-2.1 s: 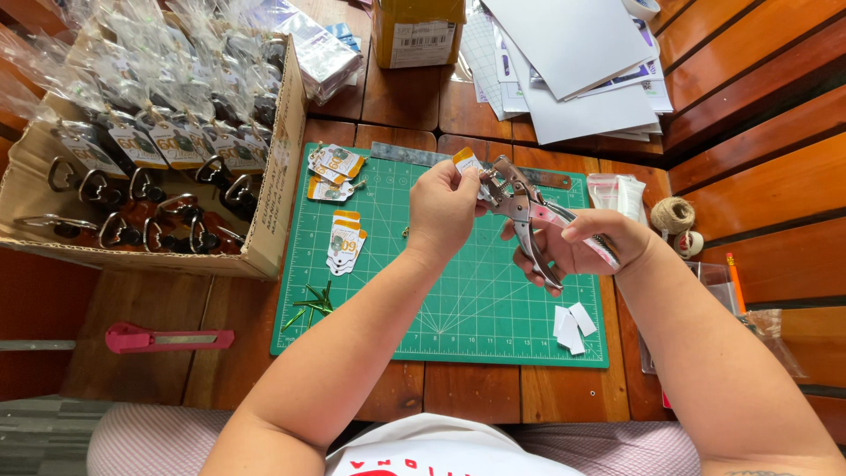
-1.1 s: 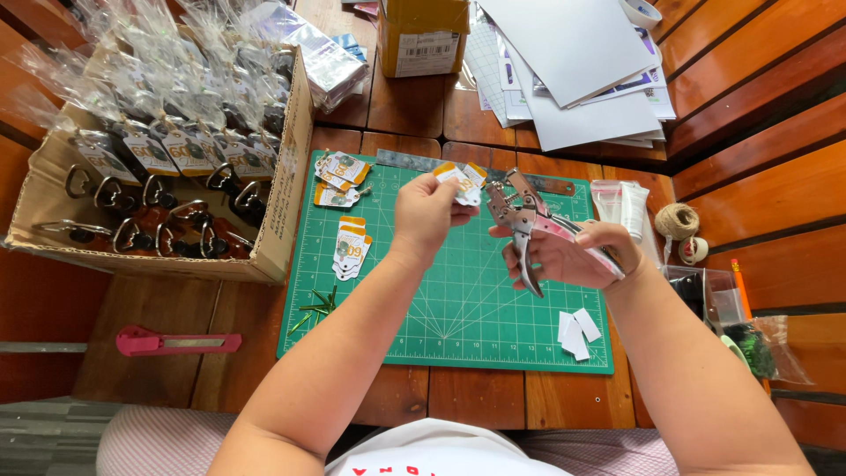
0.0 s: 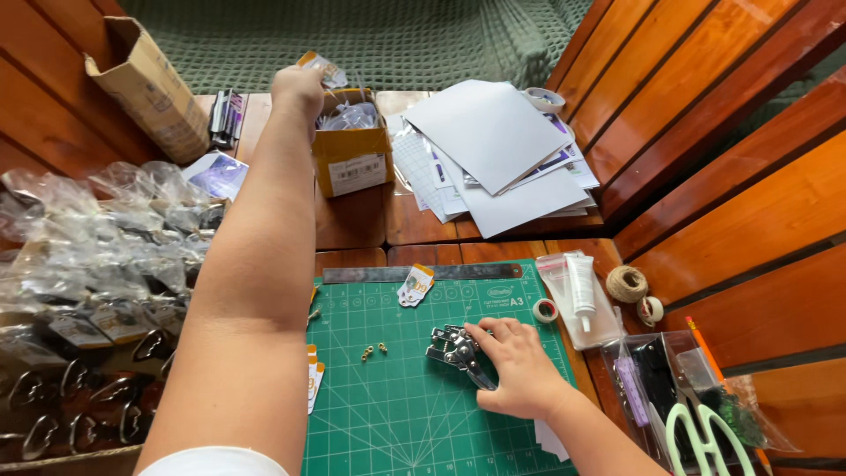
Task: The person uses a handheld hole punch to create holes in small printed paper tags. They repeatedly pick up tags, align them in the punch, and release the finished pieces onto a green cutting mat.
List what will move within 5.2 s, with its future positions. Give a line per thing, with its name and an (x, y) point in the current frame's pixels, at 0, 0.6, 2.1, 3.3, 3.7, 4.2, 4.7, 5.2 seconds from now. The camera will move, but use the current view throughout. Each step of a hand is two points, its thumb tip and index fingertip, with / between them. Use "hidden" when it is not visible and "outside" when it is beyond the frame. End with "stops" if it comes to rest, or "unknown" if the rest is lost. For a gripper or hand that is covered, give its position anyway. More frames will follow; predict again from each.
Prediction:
chrome hole punch pliers: (471, 357) (456, 361) (436, 395) (436, 395) (436, 395) (459, 374) (461, 368) (463, 342)
white and orange printed paper tag: (324, 70) (336, 229) (389, 310) (404, 308) (405, 338) (400, 343) (394, 344) (393, 333)
left hand: (321, 68)/(323, 76) (335, 230)/(332, 238) (388, 318)/(387, 324) (406, 320)/(399, 327) (416, 337)/(408, 342) (410, 337)/(405, 345) (401, 340)/(397, 344) (398, 331)/(392, 334)
right hand: (482, 395)/(467, 329) (446, 363)/(445, 321) (411, 324)/(407, 319) (427, 314)/(431, 312) (425, 337)/(431, 329) (497, 422)/(480, 326) (496, 408)/(476, 329) (500, 378)/(484, 309)

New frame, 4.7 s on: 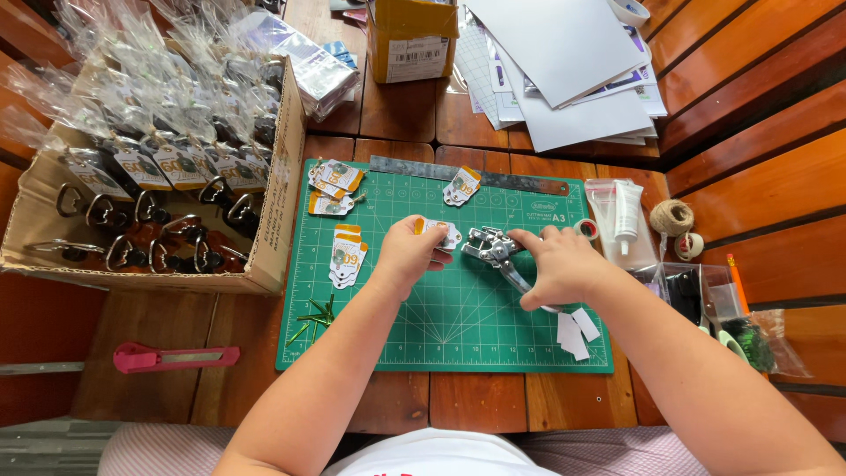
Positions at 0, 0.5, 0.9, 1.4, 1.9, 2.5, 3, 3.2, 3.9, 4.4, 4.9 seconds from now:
chrome hole punch pliers: (509, 257) (517, 231) (509, 221) (504, 219) (502, 220) (498, 218) stops
white and orange printed paper tag: (438, 233) (438, 223) (440, 211) (440, 209) (444, 208) (444, 206) stops
left hand: (446, 229)/(440, 233) (443, 221)/(436, 224) (445, 204)/(436, 208) (443, 203)/(434, 205) (449, 204)/(443, 207) (447, 200)/(440, 203) (450, 199)/(441, 201) (449, 198)/(442, 200) (447, 201)/(438, 202) (445, 197)/(438, 197) (445, 194)/(436, 196)
right hand: (525, 305)/(514, 235) (532, 280)/(529, 215) (542, 265)/(531, 190) (536, 261)/(520, 182) (537, 259)/(516, 180) (529, 258)/(519, 189) (532, 255)/(521, 186) (529, 254)/(520, 184) stops

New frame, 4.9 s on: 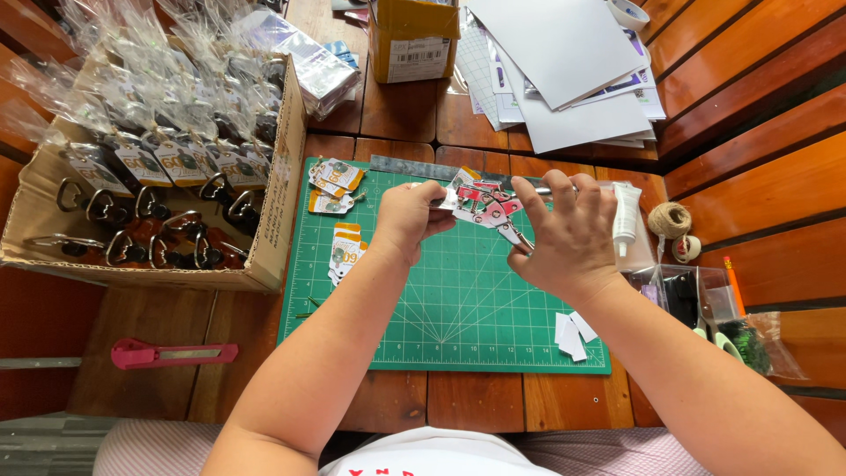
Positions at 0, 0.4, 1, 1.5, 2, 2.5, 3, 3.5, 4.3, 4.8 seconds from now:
chrome hole punch pliers: (497, 210) (494, 211) (484, 245) (466, 251) (465, 249) (470, 244) (464, 248) (466, 249) (466, 259) (472, 255)
white and orange printed paper tag: (444, 198) (443, 199) (456, 193) (458, 191) (461, 195) (464, 185) (454, 190) (455, 189) (448, 193) (452, 178)
left hand: (447, 191)/(437, 194) (443, 192)/(434, 194) (412, 167)/(417, 190) (491, 231)/(501, 251) (483, 250)/(507, 258) (476, 266)/(515, 254) (499, 272)/(507, 267) (504, 273)/(495, 276) (449, 182)/(454, 215) (465, 198)/(460, 186)
right hand: (525, 249)/(518, 182) (522, 251)/(518, 187) (519, 271)/(456, 260) (504, 281)/(431, 274) (505, 316)/(433, 283) (503, 314)/(437, 281) (495, 315)/(442, 293) (486, 332)/(448, 300) (495, 325)/(445, 303) (512, 316)/(434, 289)

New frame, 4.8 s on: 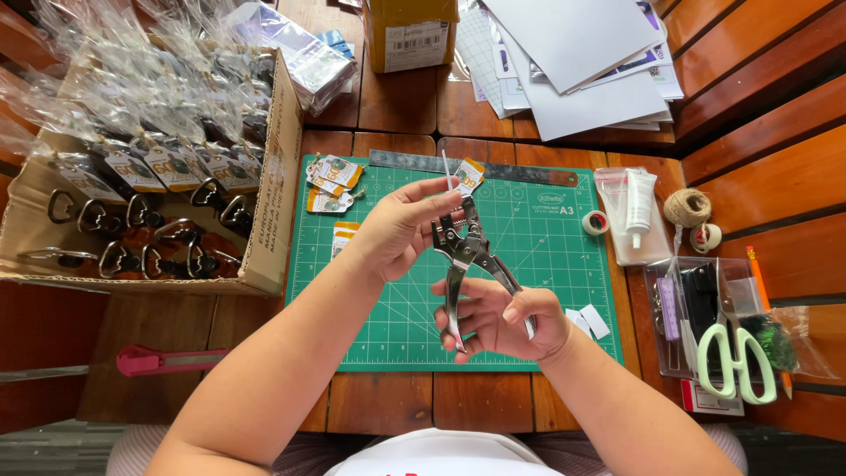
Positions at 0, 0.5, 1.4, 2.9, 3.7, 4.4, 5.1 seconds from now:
chrome hole punch pliers: (471, 257) (473, 253) (463, 252) (478, 247) (488, 248) (484, 253) (501, 259)
white and orange printed paper tag: (448, 176) (457, 171) (455, 181) (453, 169) (462, 171) (460, 182) (446, 198)
left hand: (462, 197)/(458, 183) (457, 202)/(449, 178) (502, 259)/(495, 272) (470, 193)/(466, 161) (459, 175)/(477, 170) (461, 175)/(467, 164) (466, 205)/(466, 201)
right hand: (513, 321)/(432, 293) (505, 317)/(444, 290) (467, 300)/(438, 299) (542, 272)/(437, 258) (549, 273)/(448, 267) (552, 271)/(444, 273) (574, 265)/(459, 276)

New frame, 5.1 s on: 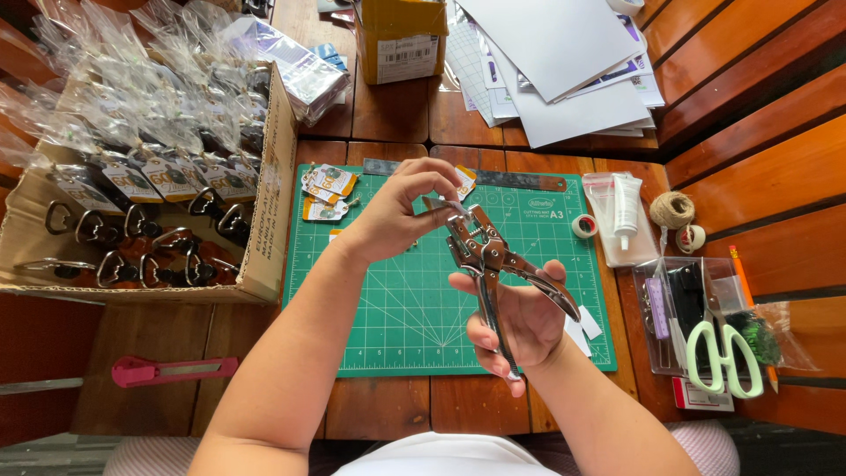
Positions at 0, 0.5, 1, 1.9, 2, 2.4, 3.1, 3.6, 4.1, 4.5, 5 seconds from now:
chrome hole punch pliers: (494, 262) (497, 272) (495, 292) (551, 264) (556, 263) (535, 265) (513, 283) (509, 276) (509, 282) (506, 289) (506, 281)
white and orange printed paper tag: (440, 204) (443, 214) (420, 193) (449, 189) stops
white and orange printed paper tag: (340, 263) (340, 263) (340, 263) (340, 263) (340, 263) (340, 263) hidden hidden hidden (344, 273) (371, 293)
left hand: (460, 210)/(459, 207) (464, 230)/(465, 211) (424, 181)/(428, 170) (456, 205)/(454, 204) (460, 237)/(459, 236) (460, 259)/(457, 257) (407, 32)/(404, 41) outside (365, 279)/(371, 234) (336, 263)/(344, 255) (383, 276)/(357, 271)
right hand: (564, 266)/(454, 279) (566, 272)/(458, 292) (558, 293)/(455, 320) (587, 289)/(515, 262) (589, 284)/(518, 257) (563, 285)/(502, 264) (551, 296)/(477, 278) (545, 290)/(471, 275) (564, 295)/(473, 278) (556, 321)/(473, 283) (540, 335)/(472, 277)

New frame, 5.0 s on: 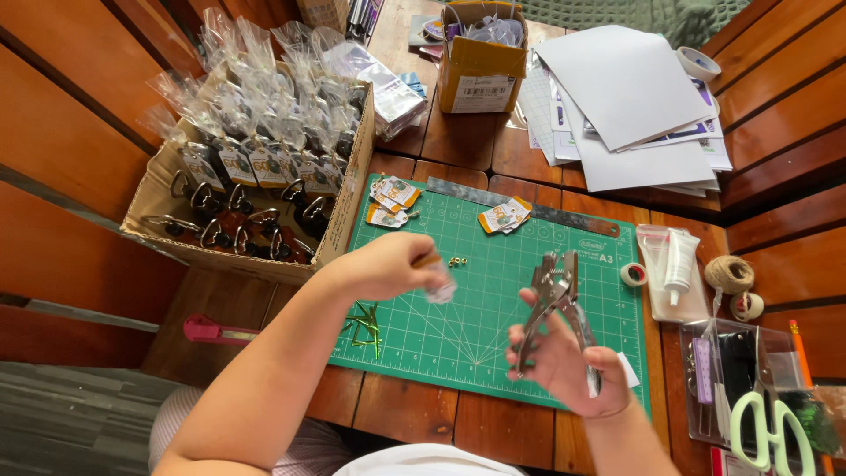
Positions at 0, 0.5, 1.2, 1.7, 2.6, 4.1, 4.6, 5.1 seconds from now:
chrome hole punch pliers: (556, 301) (625, 215) (601, 254) (599, 252) (611, 245) (612, 240) (607, 244) (605, 253)
white and orange printed paper tag: (439, 284) (530, 182) (529, 204) (532, 221) stops
left hand: (438, 280)/(416, 270) (530, 174)/(525, 177) (532, 194)/(524, 201) (536, 211)/(530, 217) (544, 210)/(538, 217) (545, 210)/(541, 214) (543, 213)/(541, 217) (543, 217)/(536, 222)
right hand: (584, 356)/(522, 295) (622, 278)/(659, 198) (652, 303)/(578, 264) (665, 286)/(576, 274) (682, 268)/(593, 273) (690, 272)/(588, 271) (685, 277)/(594, 275) (692, 271)/(581, 270)

